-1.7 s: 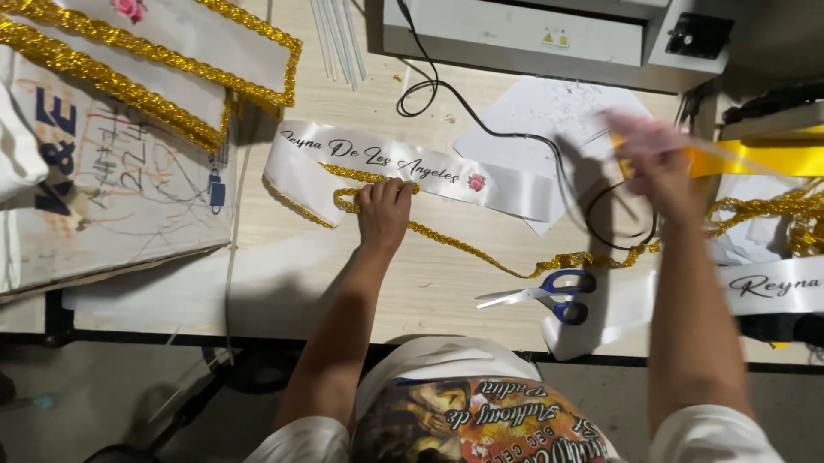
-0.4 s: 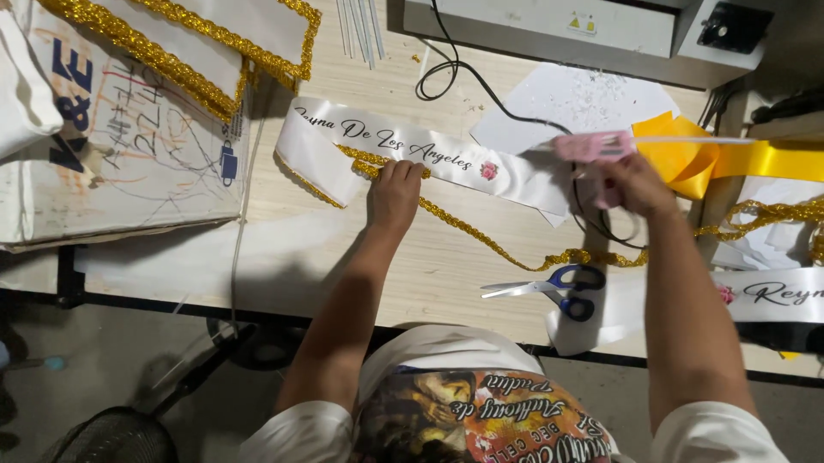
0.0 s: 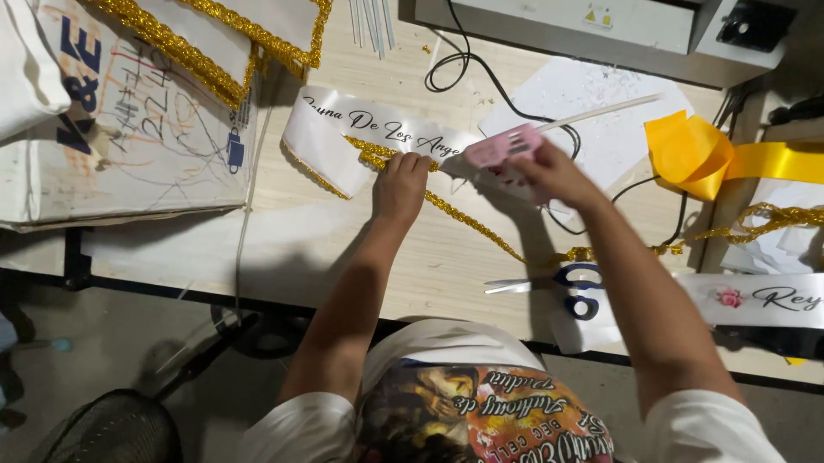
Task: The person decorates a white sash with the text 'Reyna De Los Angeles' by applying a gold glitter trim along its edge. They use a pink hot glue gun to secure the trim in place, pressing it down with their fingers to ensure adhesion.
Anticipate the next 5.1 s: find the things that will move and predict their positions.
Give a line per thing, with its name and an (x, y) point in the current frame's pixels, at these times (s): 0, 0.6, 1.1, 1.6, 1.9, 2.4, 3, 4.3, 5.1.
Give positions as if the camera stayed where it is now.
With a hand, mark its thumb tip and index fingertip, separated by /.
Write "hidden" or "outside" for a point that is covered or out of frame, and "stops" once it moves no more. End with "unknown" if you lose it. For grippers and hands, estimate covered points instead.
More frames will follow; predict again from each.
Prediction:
pink hot glue gun: (507, 149) (484, 156) (487, 158) (504, 162) (518, 167) (538, 173) (553, 177) (653, 134) (653, 134)
gold glitter trim: (463, 219) (462, 220) (462, 219) (462, 218) (464, 220) (467, 221) (467, 221) (456, 216) (490, 228)
left hand: (424, 170)/(427, 161) (424, 169)/(426, 162) (423, 168)/(426, 160) (421, 168)/(425, 160) (421, 167)/(425, 160) (422, 167)/(426, 160) (421, 169)/(426, 159) (380, 162)/(379, 154) (384, 180)/(389, 175)
right hand: (513, 159)/(515, 151) (484, 166)/(488, 162) (490, 165)/(498, 161) (506, 169)/(513, 166) (520, 175)/(523, 173) (536, 182)/(539, 180) (553, 188)/(555, 185) (652, 203)/(650, 205) (429, 196)/(432, 191)

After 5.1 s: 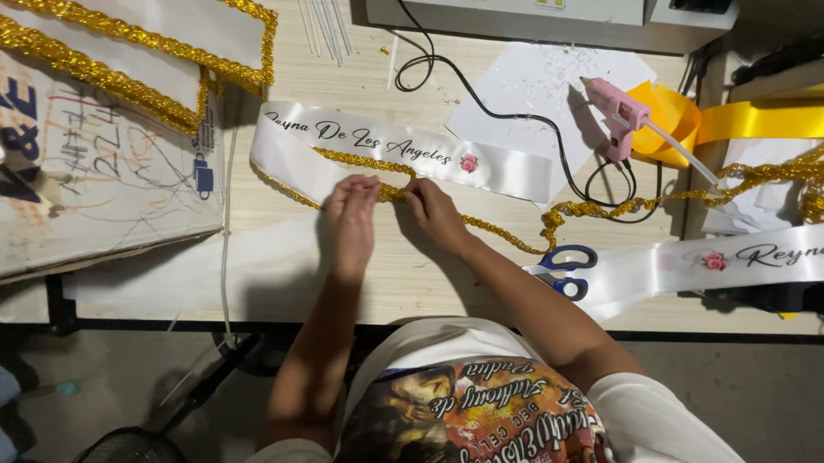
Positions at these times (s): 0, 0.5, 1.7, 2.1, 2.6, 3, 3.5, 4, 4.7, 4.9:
gold glitter trim: (470, 221) (489, 235) (477, 191) (479, 186) (478, 186) (477, 183) (477, 180) stops
left hand: (358, 186)/(363, 179) (398, 186)/(410, 169) (401, 182)/(410, 167) (405, 182)/(412, 167) (405, 181)/(412, 167) (404, 181)/(411, 168) (404, 181)/(411, 166) (403, 181)/(416, 163) (407, 190)/(428, 169) (410, 191)/(432, 169)
right hand: (407, 196)/(410, 191) (427, 189)/(426, 188) (489, 192)/(492, 189) (497, 184)/(500, 186) (497, 191)/(498, 180) (499, 182)/(500, 176) (500, 179)/(502, 173) (500, 180)/(502, 176) (493, 187)/(487, 177) (491, 183)/(489, 177)

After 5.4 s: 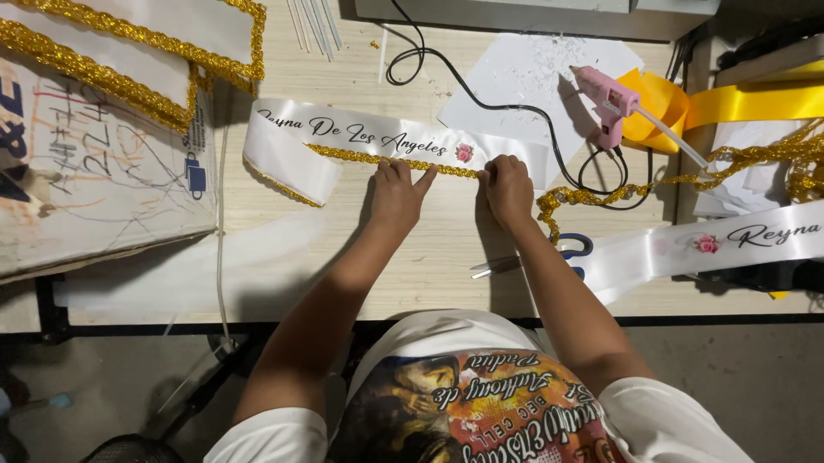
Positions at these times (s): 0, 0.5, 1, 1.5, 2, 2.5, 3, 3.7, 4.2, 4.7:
left hand: (412, 190)/(432, 165) (413, 189)/(431, 167) (411, 189)/(430, 166) (423, 198)/(420, 164) (417, 200)/(413, 170) (415, 199)/(409, 169) (414, 198)/(410, 169) (414, 196)/(414, 169) (407, 195)/(405, 176) (405, 196)/(405, 177)
right hand: (477, 174)/(492, 172) (452, 198)/(447, 176) (455, 202)/(456, 181) (472, 202)/(468, 182) (477, 204)/(477, 182) (425, 202)/(425, 187) (457, 202)/(458, 182) (488, 203)/(486, 185) (500, 192)/(505, 188) (442, 193)/(447, 182)

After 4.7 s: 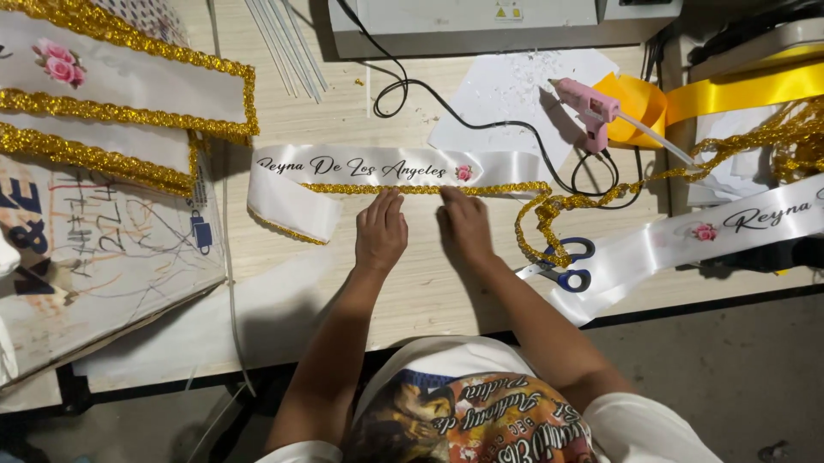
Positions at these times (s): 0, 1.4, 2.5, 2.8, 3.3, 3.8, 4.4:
gold glitter trim: (467, 190) (464, 186) (480, 182) (477, 182) (476, 185) (478, 178) (479, 171)
white lettered satin sash: (379, 170) (383, 173) (395, 166) (390, 166) (390, 167) (392, 164) (392, 155)
left hand: (401, 214)/(399, 196) (397, 198)/(391, 179) (402, 212)/(440, 188) (402, 218)/(438, 191) (399, 218)/(421, 188) (336, 176)/(326, 177) (235, 179)/(211, 150)
right hand: (437, 209)/(440, 197) (470, 206)/(468, 196) (484, 191)/(486, 182) (517, 175)/(520, 169) (453, 209)/(453, 193) (483, 194)/(484, 176) (526, 173)/(520, 170)

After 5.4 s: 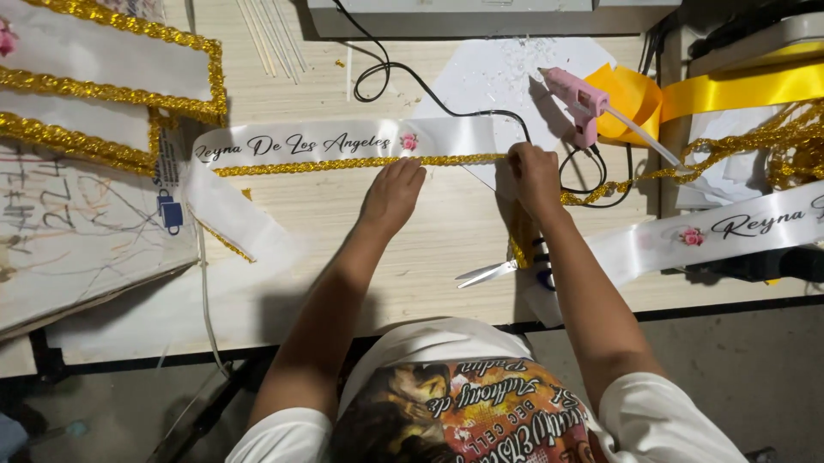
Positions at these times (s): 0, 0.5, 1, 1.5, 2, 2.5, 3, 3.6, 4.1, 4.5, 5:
pink hot glue gun: (578, 98) (578, 98) (578, 98) (576, 96) (568, 86) (597, 83) (470, 148) (464, 148) (469, 148) (484, 149) (511, 151)
left hand: (414, 182)/(422, 169) (422, 170)/(417, 169) (417, 185)/(413, 185) (420, 186)/(419, 178) (416, 187)/(420, 177) (407, 182)/(413, 170) stops
right hand: (510, 161)/(512, 152) (467, 191)/(465, 184) (404, 229)/(397, 216) (569, 113)/(593, 99) (566, 108)/(585, 92) (588, 109)/(598, 101) (479, 159)/(485, 153) (472, 159)/(482, 152) (475, 160)/(484, 151) (492, 161)/(501, 155) (517, 162)/(524, 155)

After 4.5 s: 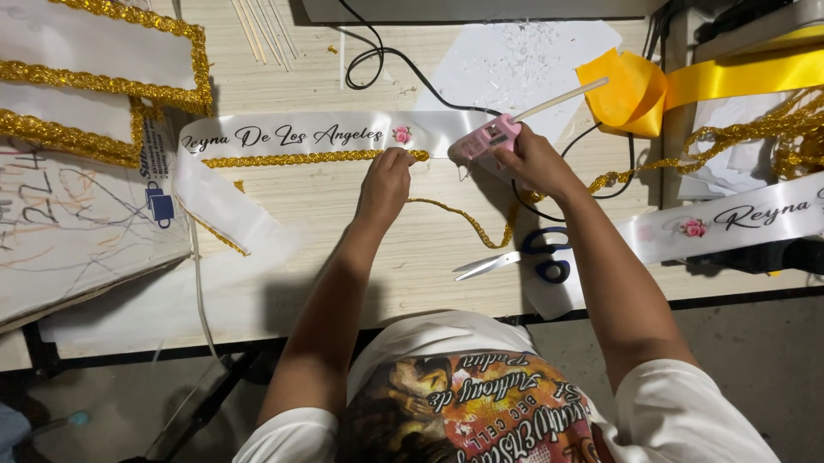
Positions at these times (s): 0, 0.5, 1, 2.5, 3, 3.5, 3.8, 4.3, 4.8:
pink hot glue gun: (487, 139) (514, 140) (528, 142) (584, 99) stops
gold glitter trim: (421, 156) (421, 156) (420, 156) (425, 153) (425, 161) (430, 163) (434, 162) stops
left hand: (404, 165)/(412, 160) (406, 166)/(411, 161) (403, 167)/(411, 161) (413, 173)/(414, 164) (404, 155)/(404, 155) (409, 174)/(427, 162) (407, 179)/(431, 157) stops
right hand: (495, 151)/(504, 145) (521, 152)/(528, 144) (535, 153)/(541, 148) (523, 181)/(529, 179) (399, 204)/(405, 190) (481, 187)/(480, 184) (498, 175)/(502, 177) (513, 161)/(515, 168) (507, 158)/(517, 164)

